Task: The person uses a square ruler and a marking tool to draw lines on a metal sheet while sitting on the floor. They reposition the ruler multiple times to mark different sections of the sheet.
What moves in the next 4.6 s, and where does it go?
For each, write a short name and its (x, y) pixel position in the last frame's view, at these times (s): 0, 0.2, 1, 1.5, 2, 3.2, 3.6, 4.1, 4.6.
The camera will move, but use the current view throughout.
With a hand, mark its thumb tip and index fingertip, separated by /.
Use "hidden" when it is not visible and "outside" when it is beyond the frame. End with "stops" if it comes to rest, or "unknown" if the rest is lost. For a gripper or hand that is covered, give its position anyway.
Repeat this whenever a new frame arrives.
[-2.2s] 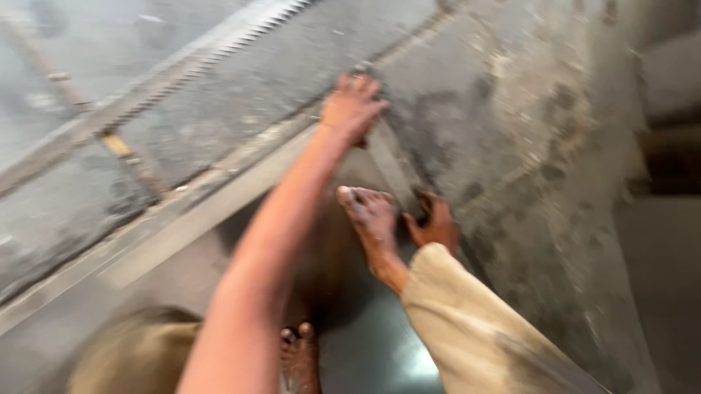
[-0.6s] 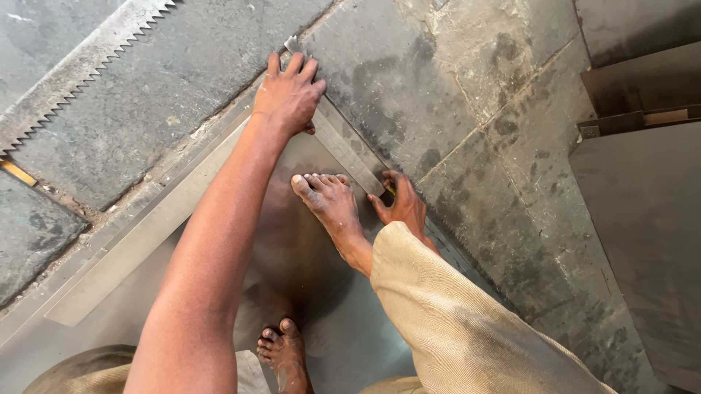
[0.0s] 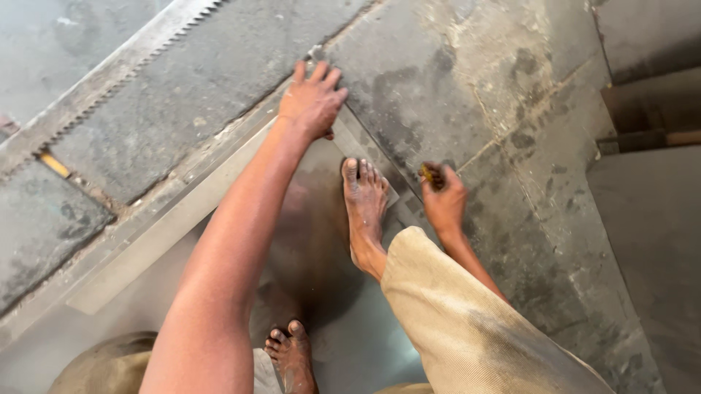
steel L-shaped square ruler: (197, 205) (196, 163) (219, 183) (214, 173) (212, 193) (219, 189) (193, 201) (209, 195) (213, 202)
small yellow marking tool: (428, 173) (427, 157) (83, 239) (51, 295) (331, 47) hidden (403, 161) hidden hidden
narrow dark saw blade: (407, 181) (407, 181) (407, 181) (407, 181) (404, 156) (434, 148) stops
left hand: (328, 136)/(339, 99) (314, 107)/(329, 95) (120, 267)/(69, 326) (108, 274)/(54, 337) (121, 272)/(69, 334) (129, 275)/(77, 330) (129, 218)/(115, 201) (338, 100)/(340, 93) (342, 96)/(346, 96)
right hand: (424, 176)/(427, 162) (421, 157)/(421, 148) (109, 229)/(88, 232) (62, 283)/(45, 296) (340, 44)/(335, 42) (356, 44)/(341, 52) (404, 168)/(397, 143) (381, 201)/(393, 185) (387, 201)/(398, 186)

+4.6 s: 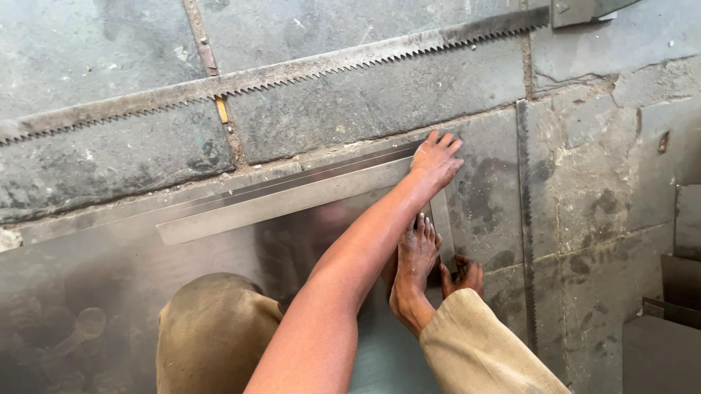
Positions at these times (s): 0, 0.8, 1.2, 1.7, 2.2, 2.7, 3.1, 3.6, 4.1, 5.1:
steel L-shaped square ruler: (301, 198) (287, 202) (302, 197) (301, 197) (284, 198) (281, 201) (286, 198) (307, 192) (297, 196) (310, 189)
small yellow marking tool: hidden hidden hidden hidden (457, 268) (454, 265) (455, 262) hidden hidden (370, 178)
left hand: (455, 164)/(455, 166) (440, 176)/(456, 167) (452, 166)/(452, 167) (451, 168)/(455, 168) (421, 188)/(438, 167) (411, 191)/(432, 166) (415, 191)/(441, 164) (460, 160)/(462, 157) (448, 163)/(462, 154) (204, 216)/(134, 245)
right hand: (441, 267)/(457, 258) (442, 271)/(460, 265) (439, 266)/(462, 250) (439, 264)/(460, 248) (434, 274)/(459, 259) (433, 272)/(457, 258) (435, 272)/(458, 258) (439, 267)/(459, 253) (445, 265)/(464, 252) (397, 181)/(373, 171)

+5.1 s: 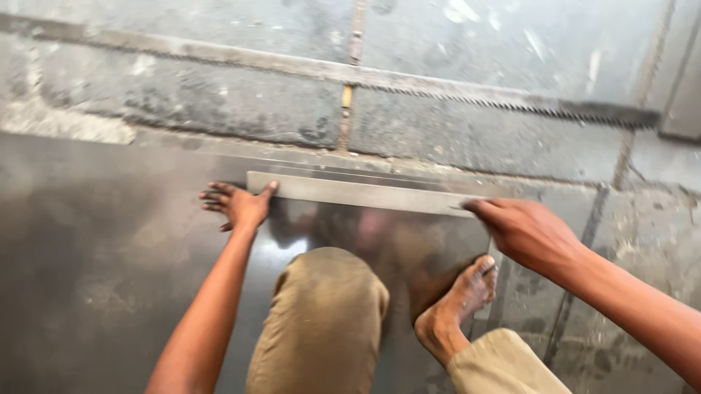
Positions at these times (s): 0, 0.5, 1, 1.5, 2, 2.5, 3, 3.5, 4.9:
steel L-shaped square ruler: (372, 196) (410, 194) (360, 194) (371, 193) (334, 192) (369, 195) (378, 195) (400, 123) (400, 123)
small yellow marking tool: (462, 207) (262, 165) (350, 176) (394, 168) (255, 163) hidden hidden hidden hidden
long wide saw blade: (312, 69) (312, 69) (312, 69) (312, 69) (312, 69) (312, 69) (312, 69) (312, 69) (175, 171)
left hand: (277, 183)/(207, 184) (282, 176)/(209, 179) (283, 179)/(212, 180) (285, 178)/(212, 180) (283, 174)/(207, 176) (280, 185)/(207, 184) (298, 203)/(279, 172) (229, 137)/(204, 136) (128, 177)/(84, 195)
right hand: (488, 219)/(467, 202) (279, 167)/(266, 163) (373, 178)/(349, 174) (414, 174)/(404, 170) (271, 169)/(248, 161) (589, 220)/(563, 205) (465, 235)/(471, 219) (483, 83)/(468, 72) (279, 163)/(291, 156)

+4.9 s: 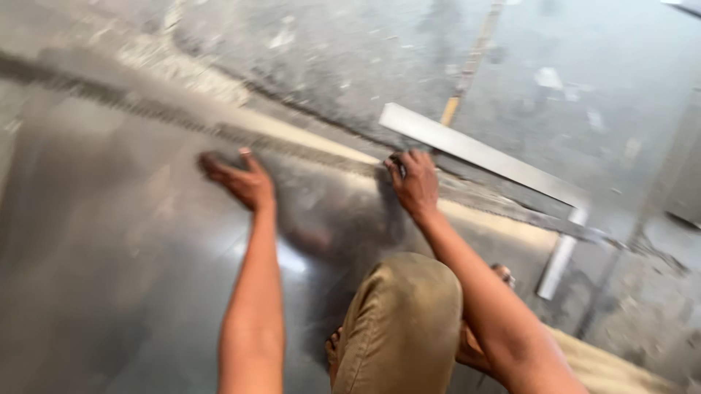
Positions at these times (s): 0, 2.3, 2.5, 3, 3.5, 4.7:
small yellow marking tool: hidden (436, 226) (447, 190) (375, 88) (90, 16) (490, 194)
long wide saw blade: (279, 144) (296, 146) (283, 144) (259, 133) (240, 109) (270, 129)
right hand: (384, 161)/(395, 157) (428, 205)/(442, 201) (438, 185)/(449, 181) (380, 101)/(377, 88) (109, 16)/(93, 6) (507, 199)/(471, 184)

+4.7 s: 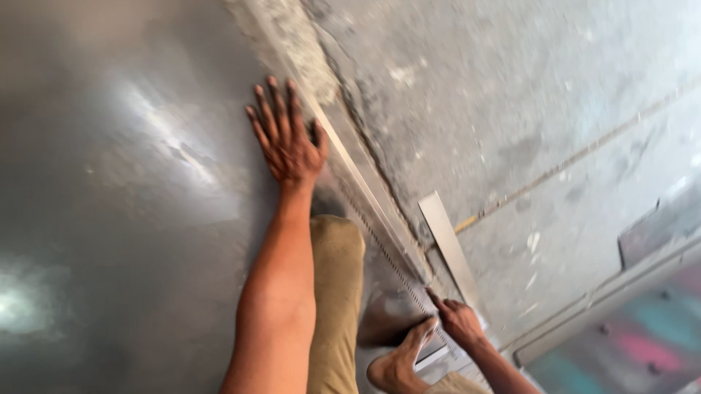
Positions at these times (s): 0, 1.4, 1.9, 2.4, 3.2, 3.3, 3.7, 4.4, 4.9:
small yellow marking tool: (432, 295) (390, 301) (393, 305) (387, 301) (464, 128) (446, 88) (441, 49) outside outside
long wide saw blade: (318, 142) (253, 112) (253, 133) (242, 113) (265, 128) (267, 134) (266, 145) (311, 151) (327, 148)
left hand: (315, 117)/(287, 79) (296, 127)/(254, 97) unknown
right hand: (438, 306)/(425, 279) (388, 289)/(409, 290) (392, 290)/(412, 291) (386, 288)/(407, 289) (468, 140)/(468, 127) (450, 107)/(453, 91) (447, 66)/(449, 46) outside outside

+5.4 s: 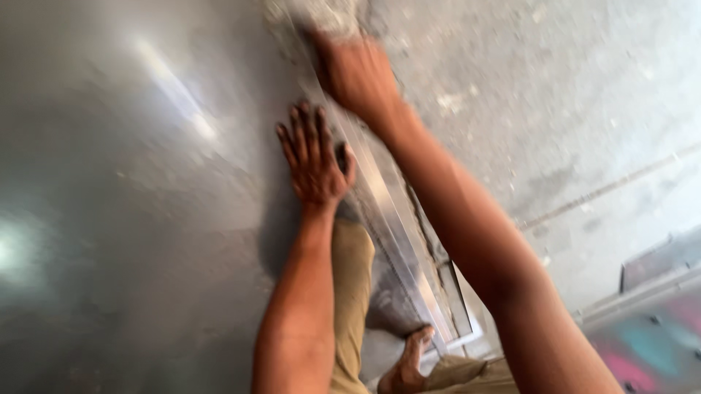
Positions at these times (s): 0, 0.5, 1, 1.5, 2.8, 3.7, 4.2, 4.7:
steel L-shaped square ruler: (466, 298) (466, 298) (466, 298) (459, 303) (379, 331) (382, 321) (389, 331) (380, 312)
small yellow marking tool: (303, 30) (425, 305) (429, 372) outside (378, 375) (394, 386) (396, 366) (380, 350)
long wide saw blade: (345, 164) (354, 189) (411, 255) (459, 382) stops
left hand: (343, 142)/(317, 108) (334, 137)/(312, 108) (411, 189)/(425, 154) (434, 274)/(459, 268) (359, 314)/(369, 300) (361, 306)/(372, 286) (362, 306)/(370, 290) (358, 299)/(369, 281)
right hand: (308, 44)/(298, 12) (425, 320)/(428, 306) (430, 295)/(445, 290) outside (375, 379)/(382, 373) (394, 381)/(401, 381) (394, 364)/(400, 365) (374, 354)/(372, 354)

